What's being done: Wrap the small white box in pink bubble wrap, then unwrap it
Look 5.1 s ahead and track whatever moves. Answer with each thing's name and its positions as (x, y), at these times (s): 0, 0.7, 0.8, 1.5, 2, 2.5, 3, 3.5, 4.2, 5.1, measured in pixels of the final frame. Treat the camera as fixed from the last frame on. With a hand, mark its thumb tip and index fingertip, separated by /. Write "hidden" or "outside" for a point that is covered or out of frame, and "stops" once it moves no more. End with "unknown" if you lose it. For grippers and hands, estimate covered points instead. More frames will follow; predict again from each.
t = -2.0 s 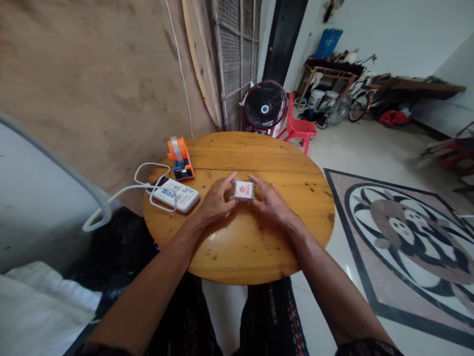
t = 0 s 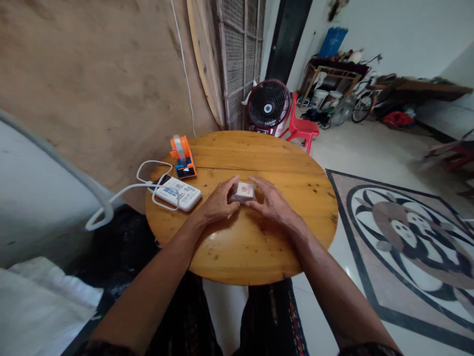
small white box with red logo: (244, 191) (247, 194) (248, 194) (246, 194) (247, 195) (248, 196) (247, 196) (246, 196) (246, 202) (242, 201)
left hand: (236, 203)/(238, 176) (236, 201)/(244, 179) (236, 201)/(243, 179) (236, 201)/(245, 179) (236, 202)/(245, 180) (237, 203)/(245, 179) (235, 203)/(245, 179) (243, 202)/(241, 177) (244, 213)/(252, 185) (246, 200)/(241, 171)
right hand: (247, 202)/(247, 179) (253, 191)/(249, 193) (255, 188)/(253, 190) (247, 196)/(245, 189) (253, 191)/(248, 190) (247, 195)/(250, 185) (251, 191)/(248, 189) (254, 189)/(251, 190) (268, 173)/(266, 179) (259, 147)/(261, 152)

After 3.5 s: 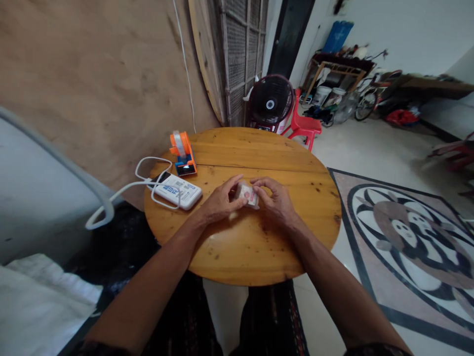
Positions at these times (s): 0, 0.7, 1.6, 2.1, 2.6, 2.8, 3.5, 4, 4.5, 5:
pink bubble wrap sheet: (250, 196) (253, 194) (249, 183) (249, 184) (250, 184) (253, 194) (258, 184) (258, 182) (252, 182) (251, 184)
left hand: (245, 201)/(242, 175) (245, 212)/(254, 183) (248, 199)/(243, 169) (246, 192)/(246, 183) (248, 194)/(246, 178) (248, 195)/(249, 183) (243, 185)/(245, 179) (240, 190)/(238, 189) (225, 179)/(222, 187) (222, 183)/(229, 181)
right hand: (256, 188)/(253, 189) (272, 171)/(269, 177) (261, 145)/(263, 149) (253, 152)/(255, 154) (249, 149)/(255, 156) (241, 167)/(247, 170) (274, 163)/(276, 170) (275, 164)/(274, 167) (278, 165)/(281, 176) (275, 170)/(274, 175)

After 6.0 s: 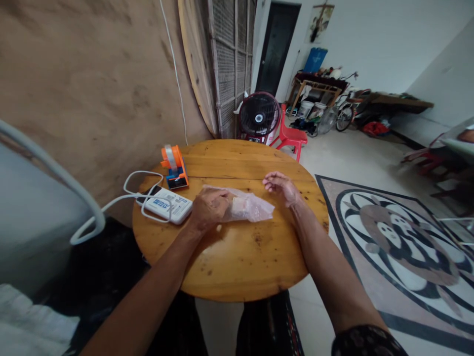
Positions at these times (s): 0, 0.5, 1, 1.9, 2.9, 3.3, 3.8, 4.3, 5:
small white box with red logo: (239, 207) (239, 207) (239, 207) (239, 207) (271, 195) (287, 200) stops
pink bubble wrap sheet: (241, 205) (237, 203) (236, 208) (243, 215) (244, 212) (244, 212) (239, 213) (241, 207) (239, 207)
left hand: (225, 198)/(230, 195) (228, 200)/(232, 197) (228, 211)/(234, 203) (244, 230)/(240, 186) (243, 229)/(235, 190) (243, 229)/(237, 192) (242, 230)/(236, 189) (243, 229)/(235, 191) (241, 222)/(236, 190)
right hand: (268, 179)/(267, 178) (273, 245)/(248, 236) (247, 191)/(241, 186) (248, 223)/(239, 186) (274, 202)/(270, 193) (295, 198)/(296, 184) (246, 198)/(239, 196) (240, 198)/(243, 183) (241, 196)/(245, 183)

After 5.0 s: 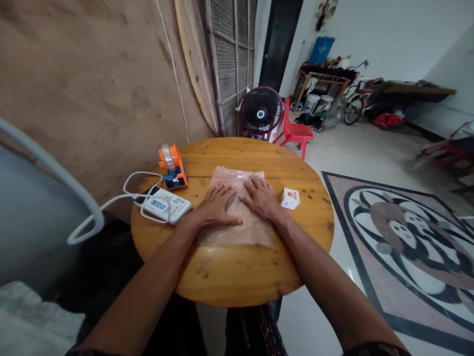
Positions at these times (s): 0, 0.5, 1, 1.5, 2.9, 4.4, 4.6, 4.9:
small white box with red logo: (290, 199) (290, 199) (290, 199) (290, 199) (247, 200) (236, 202) stops
pink bubble wrap sheet: (238, 208) (236, 212) (237, 213) (235, 217) stops
left hand: (240, 223)/(236, 190) (241, 223)/(235, 189) (238, 223)/(236, 192) (237, 230)/(238, 197) (236, 229)/(240, 192) (221, 216)/(235, 199) (221, 216)/(234, 199) (225, 215)/(236, 196)
right hand: (240, 196)/(245, 183) (241, 200)/(237, 193) (240, 202)/(246, 189) (244, 214)/(246, 191) (248, 212)/(245, 191) (242, 211)/(237, 195) (241, 210)/(235, 195) (241, 206)/(239, 185)

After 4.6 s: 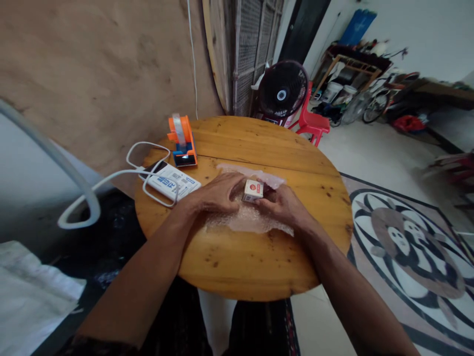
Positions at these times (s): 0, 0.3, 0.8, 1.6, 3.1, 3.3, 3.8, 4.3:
pink bubble wrap sheet: (250, 203) (249, 206) (250, 203) (249, 205) (267, 184) (266, 184) (260, 187) (258, 188)
left hand: (236, 203)/(251, 187) (240, 203)/(254, 184) (246, 199)/(252, 186) (246, 197)/(254, 173) (253, 184)/(252, 187) (254, 183)/(251, 186) (250, 184)/(249, 187) (250, 186)/(248, 190)
right hand: (258, 200)/(253, 182) (260, 196)/(259, 172) (267, 184)/(269, 161) (271, 182)/(266, 163) (289, 166)/(277, 155) (287, 171)/(275, 160) (267, 185)/(264, 178) (266, 184)/(259, 180)

